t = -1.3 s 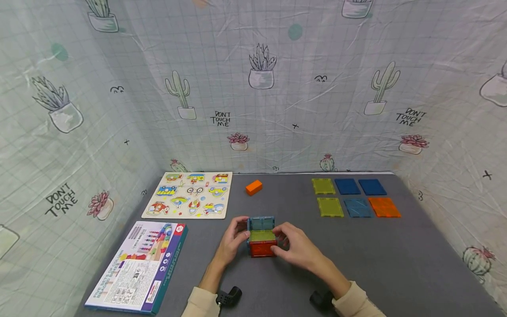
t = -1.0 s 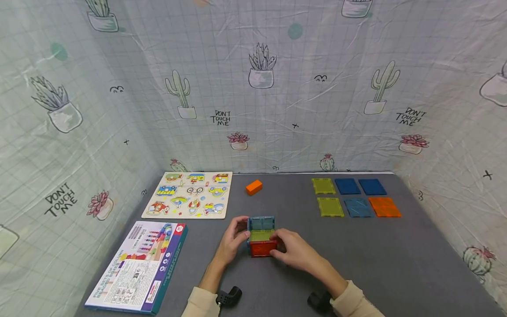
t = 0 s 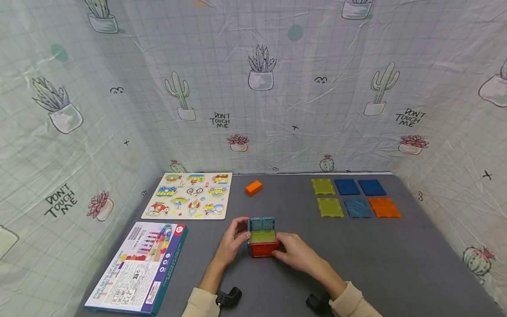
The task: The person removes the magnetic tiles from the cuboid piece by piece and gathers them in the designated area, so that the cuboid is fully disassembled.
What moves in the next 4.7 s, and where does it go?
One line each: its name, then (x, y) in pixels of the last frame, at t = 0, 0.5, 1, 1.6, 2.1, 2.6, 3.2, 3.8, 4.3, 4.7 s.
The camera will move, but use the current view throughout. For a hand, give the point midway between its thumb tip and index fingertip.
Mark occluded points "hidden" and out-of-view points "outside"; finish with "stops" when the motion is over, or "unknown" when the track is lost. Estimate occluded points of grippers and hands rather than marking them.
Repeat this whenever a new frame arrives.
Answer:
red square magnetic tile: (265, 249) (268, 252) (274, 245) (287, 234) (308, 226) (326, 226) (336, 231) stops
right hand: (271, 252) (277, 255) (282, 249) (294, 235) (315, 225) (334, 225) (345, 229) (347, 236) (347, 235) (341, 223)

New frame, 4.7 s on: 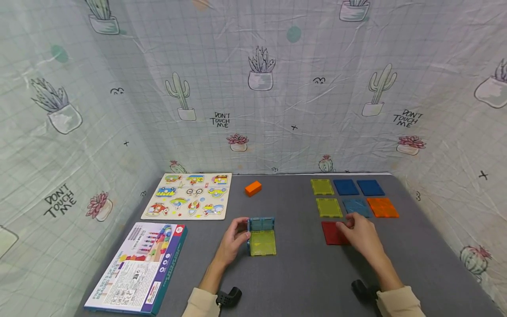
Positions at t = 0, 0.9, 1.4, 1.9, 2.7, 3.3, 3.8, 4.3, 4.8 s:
light blue square magnetic tile: (262, 224) (262, 224) (262, 224) (262, 224) (262, 224) (263, 224) (264, 223) (266, 219) (277, 210)
right hand: (341, 223) (296, 206) (276, 208) (266, 217) (268, 226) (269, 225) (270, 225) (272, 222) (283, 214)

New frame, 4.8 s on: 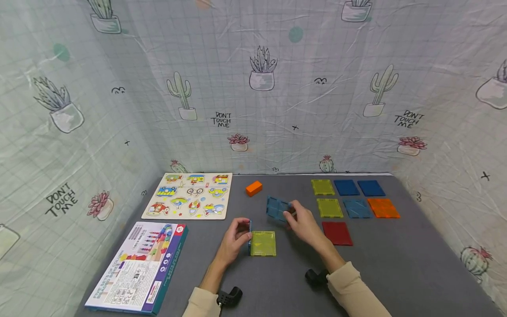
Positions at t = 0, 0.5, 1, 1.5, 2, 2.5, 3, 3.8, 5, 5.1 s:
light blue square magnetic tile: (278, 210) (297, 207) (321, 206) (350, 210) (364, 221) (368, 231) (368, 234) (367, 234) (371, 235) (371, 235)
right hand: (283, 214) (305, 212) (331, 208) (360, 211) (375, 220) (381, 229) (378, 234) (376, 234) (328, 202) (324, 201)

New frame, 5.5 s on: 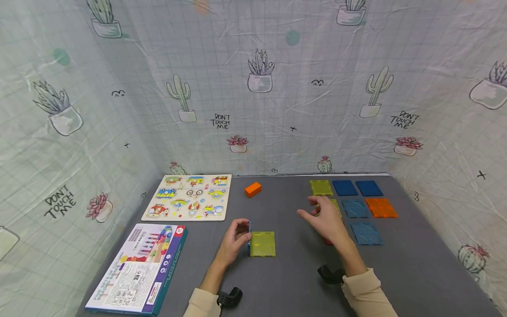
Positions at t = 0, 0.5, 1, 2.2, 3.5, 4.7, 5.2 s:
yellow-green square magnetic tile: (263, 244) (263, 244) (263, 244) (265, 243) (277, 232) (283, 223) (297, 215)
light blue square magnetic tile: (249, 240) (249, 239) (249, 239) (250, 238) (254, 232) stops
right hand: (303, 206) (283, 220) (272, 236) (271, 247) (283, 231) (290, 223) (304, 216)

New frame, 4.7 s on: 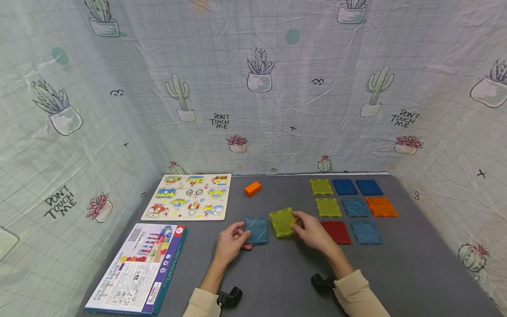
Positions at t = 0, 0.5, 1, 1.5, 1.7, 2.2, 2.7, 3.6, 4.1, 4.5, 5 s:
yellow-green square magnetic tile: (283, 223) (297, 215) (322, 208) (358, 207) (372, 211) (393, 221) (399, 228) (397, 231) stops
light blue square magnetic tile: (256, 231) (256, 231) (257, 231) (256, 232) (256, 232) (257, 232) (266, 235) (310, 262) (329, 272) (339, 274) (346, 271)
left hand: (248, 229) (248, 229) (248, 230) (248, 230) (248, 230) (248, 231) (257, 235) (300, 259) (320, 271) (329, 273) (335, 269)
right hand: (290, 223) (304, 215) (332, 207) (370, 209) (383, 213) (408, 224) (414, 230) (408, 232) stops

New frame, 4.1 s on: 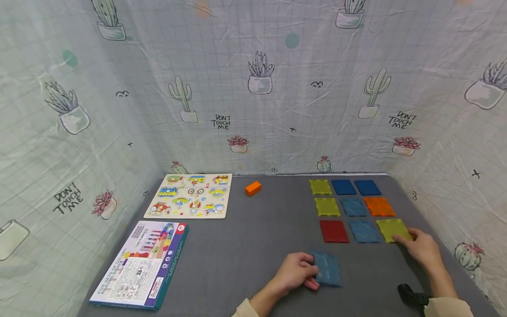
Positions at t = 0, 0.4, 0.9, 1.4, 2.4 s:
yellow-green square magnetic tile: (394, 231) (393, 232) (393, 231) (393, 231) (405, 235)
light blue square magnetic tile: (326, 269) (336, 271) (343, 267) stops
left hand: (317, 267) (327, 270) (332, 266) (333, 267) (277, 222)
right hand: (403, 233) (402, 234) (402, 234) (403, 234) (357, 198)

